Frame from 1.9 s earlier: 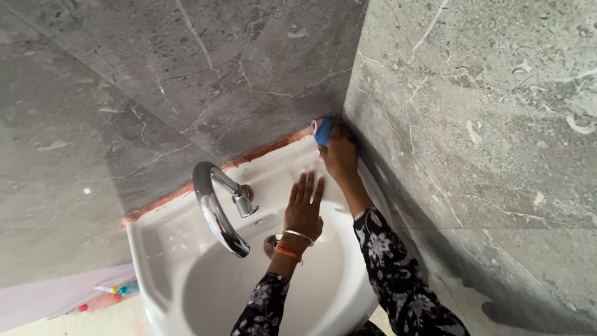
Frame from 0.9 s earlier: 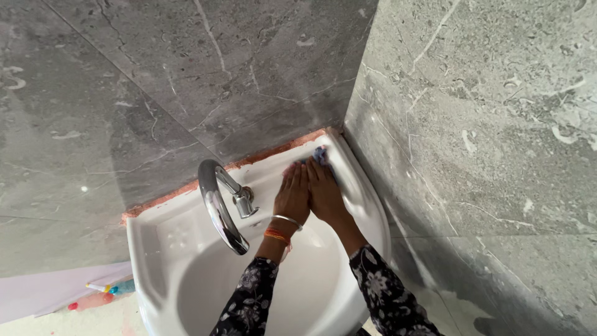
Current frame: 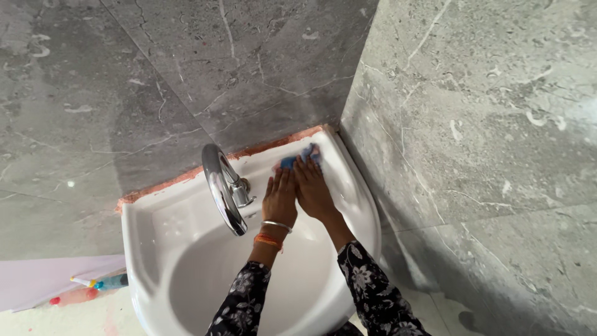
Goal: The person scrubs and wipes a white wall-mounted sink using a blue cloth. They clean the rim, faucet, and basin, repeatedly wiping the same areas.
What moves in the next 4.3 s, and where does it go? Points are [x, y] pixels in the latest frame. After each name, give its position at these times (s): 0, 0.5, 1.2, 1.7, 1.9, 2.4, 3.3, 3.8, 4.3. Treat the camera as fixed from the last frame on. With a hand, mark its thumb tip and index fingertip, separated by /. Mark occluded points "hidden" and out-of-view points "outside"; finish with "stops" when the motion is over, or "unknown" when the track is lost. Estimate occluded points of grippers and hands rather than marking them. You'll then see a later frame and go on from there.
blue and pink striped cloth: [298, 160] [314, 178] [294, 162] [281, 184] [295, 173] [312, 133] [265, 157] [264, 169] [306, 159]
left hand: [290, 193]/[290, 170] [307, 208]/[307, 187] [286, 187]/[282, 169] [288, 216]/[275, 194] [301, 210]/[294, 182] [306, 166]/[306, 143] [284, 188]/[258, 167] [280, 196]/[257, 177] [306, 189]/[306, 164]
right hand: [296, 184]/[296, 163] [310, 203]/[312, 179] [285, 189]/[287, 164] [285, 205]/[278, 191] [302, 187]/[295, 178] [308, 149]/[308, 137] [266, 174]/[258, 161] [263, 185]/[259, 176] [306, 175]/[306, 163]

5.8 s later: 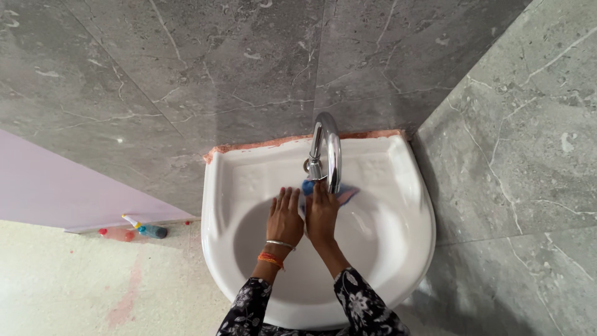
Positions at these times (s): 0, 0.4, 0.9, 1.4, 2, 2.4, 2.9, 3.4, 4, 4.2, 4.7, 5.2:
blue and pink striped cloth: [317, 189] [293, 167] [287, 163] [267, 171] [271, 181] [295, 148] [241, 159] [248, 173] [247, 179] [246, 173] [245, 175] [251, 204]
left hand: [295, 210]/[296, 188] [286, 199]/[286, 176] [283, 185]/[286, 162] [249, 188]/[245, 170] [265, 205]/[257, 188] [283, 187]/[282, 159] [237, 168]/[231, 152] [231, 176]/[227, 174] [237, 185]/[224, 175] [235, 178]/[224, 171] [239, 183]/[228, 176] [243, 218]/[228, 204]
right hand: [311, 198]/[318, 181] [290, 181]/[290, 167] [285, 174]/[290, 163] [250, 182]/[248, 172] [263, 194]/[258, 190] [293, 157]/[300, 146] [241, 170]/[237, 152] [239, 182]/[236, 173] [237, 206]/[243, 181] [233, 197]/[240, 170] [234, 203]/[238, 175] [240, 237]/[238, 208]

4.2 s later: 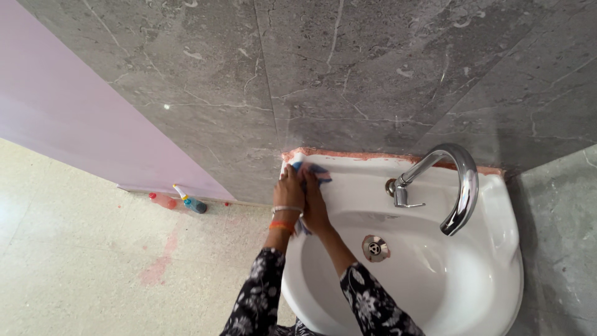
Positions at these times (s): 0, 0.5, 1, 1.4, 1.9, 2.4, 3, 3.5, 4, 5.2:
blue and pink striped cloth: [312, 175] [310, 176] [313, 210] [301, 173] [296, 162] [298, 163] [307, 204] [307, 189] [306, 175] [322, 274]
left hand: [299, 177]/[288, 166] [301, 182]/[290, 171] [300, 222]/[288, 203] [289, 195]/[289, 185] [289, 172]/[290, 160] [285, 179]/[288, 165] [302, 225]/[301, 196] [301, 196]/[288, 169] [300, 182]/[284, 161] [316, 291]/[305, 262]
right hand: [294, 197]/[308, 170] [294, 204]/[306, 176] [295, 242]/[302, 213] [294, 208]/[291, 184] [289, 186]/[287, 161] [285, 188]/[291, 163] [293, 234]/[317, 210] [299, 210]/[313, 180] [295, 197]/[310, 171] [313, 316]/[326, 282]

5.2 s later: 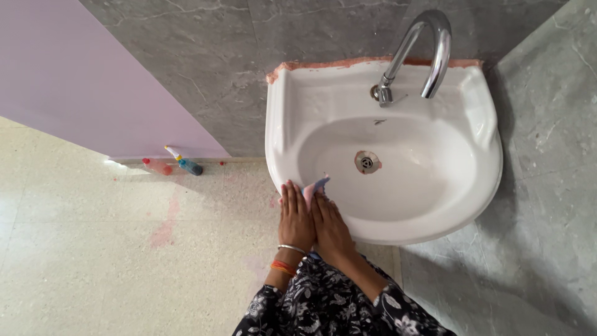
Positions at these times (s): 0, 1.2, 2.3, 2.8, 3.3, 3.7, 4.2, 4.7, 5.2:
blue and pink striped cloth: [312, 190] [412, 221] [474, 166] [463, 153] [422, 190] [412, 197] [391, 203] [362, 202] [327, 188]
left hand: [310, 209]/[295, 186] [398, 241]/[396, 211] [463, 189]/[459, 160] [447, 179]/[440, 165] [409, 216]/[408, 213] [395, 222]/[388, 222] [374, 224]/[366, 221] [343, 223]/[339, 219] [309, 210]/[307, 206]
right hand: [310, 228]/[316, 194] [393, 260]/[410, 229] [458, 205]/[477, 174] [453, 189]/[463, 164] [418, 210]/[427, 215] [399, 214]/[407, 224] [376, 219]/[380, 219] [346, 219]/[348, 215] [316, 207]/[317, 192]

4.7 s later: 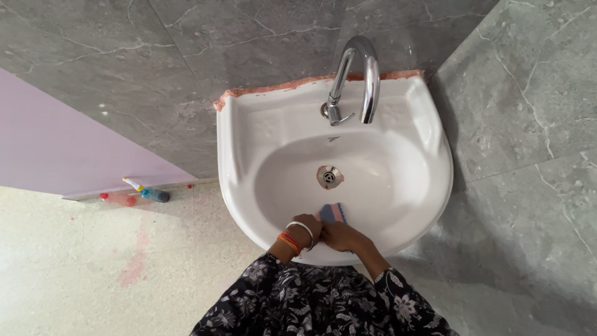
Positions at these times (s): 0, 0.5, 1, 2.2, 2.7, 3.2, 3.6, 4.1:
blue and pink striped cloth: [331, 214] [296, 204] [288, 171] [356, 214] [380, 192] [377, 172] [393, 168] [396, 190]
left hand: [315, 238]/[311, 234] [279, 230]/[277, 226] [280, 194]/[282, 170] [366, 242]/[351, 241] [406, 244]/[385, 216] [418, 212]/[394, 183] [426, 220]/[399, 185] [407, 242]/[387, 210]
right hand: [317, 234]/[320, 228] [285, 226]/[286, 210] [268, 196]/[281, 171] [357, 233]/[353, 232] [382, 217]/[375, 205] [395, 187]/[381, 170] [405, 187]/[398, 171] [394, 211]/[398, 205]

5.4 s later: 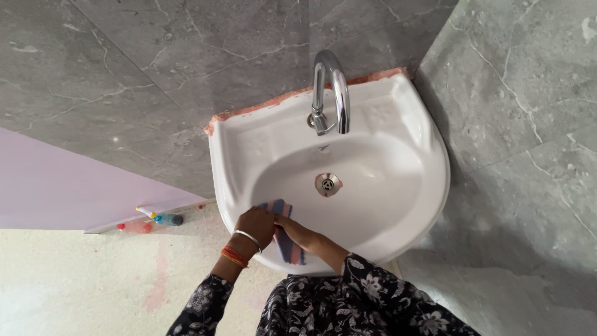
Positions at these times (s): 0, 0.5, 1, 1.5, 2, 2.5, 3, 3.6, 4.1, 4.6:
blue and pink striped cloth: [284, 229] [284, 183] [310, 155] [284, 171] [322, 152] [368, 147] [333, 153] [350, 160] [328, 169] [297, 185]
left hand: [272, 230]/[268, 226] [271, 201]/[278, 180] [299, 188]/[308, 169] [269, 200]/[275, 177] [313, 180]/[322, 157] [353, 176]/[366, 152] [314, 185]/[316, 163] [338, 182]/[349, 162] [317, 194]/[322, 171] [282, 214]/[281, 194]
right hand: [274, 217]/[272, 230] [283, 181]/[273, 177] [323, 161]/[309, 155] [277, 167]/[277, 168] [340, 149]/[317, 148] [385, 149]/[364, 146] [307, 153]/[329, 151] [373, 156]/[346, 156] [334, 158]/[325, 163] [281, 195]/[280, 187]

